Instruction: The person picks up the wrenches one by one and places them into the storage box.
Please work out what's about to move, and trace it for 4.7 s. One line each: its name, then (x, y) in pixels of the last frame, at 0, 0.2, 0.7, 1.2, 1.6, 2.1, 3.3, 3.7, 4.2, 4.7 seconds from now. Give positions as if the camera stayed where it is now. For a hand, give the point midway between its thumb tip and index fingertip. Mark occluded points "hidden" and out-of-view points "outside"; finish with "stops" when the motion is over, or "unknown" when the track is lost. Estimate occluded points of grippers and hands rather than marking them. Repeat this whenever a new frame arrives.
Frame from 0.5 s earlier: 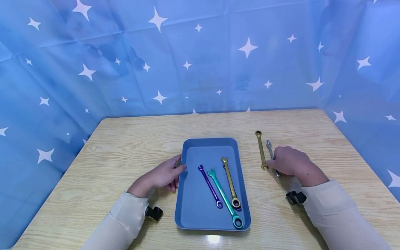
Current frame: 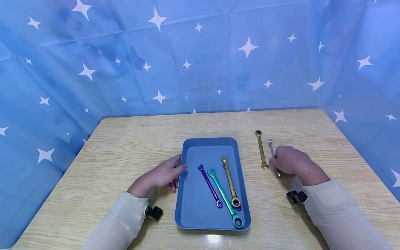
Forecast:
silver open-ended wrench: (274, 158) (275, 158) (271, 155) (259, 152) (250, 153) (237, 163) (228, 176) stops
right hand: (279, 166) (280, 164) (278, 159) (267, 157) (257, 157) (242, 167) (233, 180) (234, 181) (233, 175) (233, 171)

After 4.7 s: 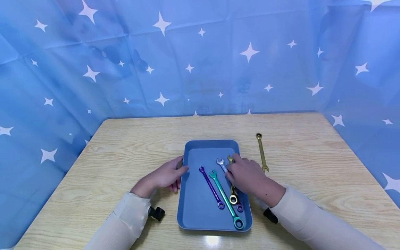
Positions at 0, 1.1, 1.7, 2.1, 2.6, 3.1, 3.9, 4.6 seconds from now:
gold ratchet wrench: (262, 152) (262, 152) (263, 153) (262, 152) (264, 152) (262, 153) (239, 160) hidden
right hand: (234, 172) (266, 159) (268, 161) (269, 161) (271, 158) (269, 158) (248, 165) unknown

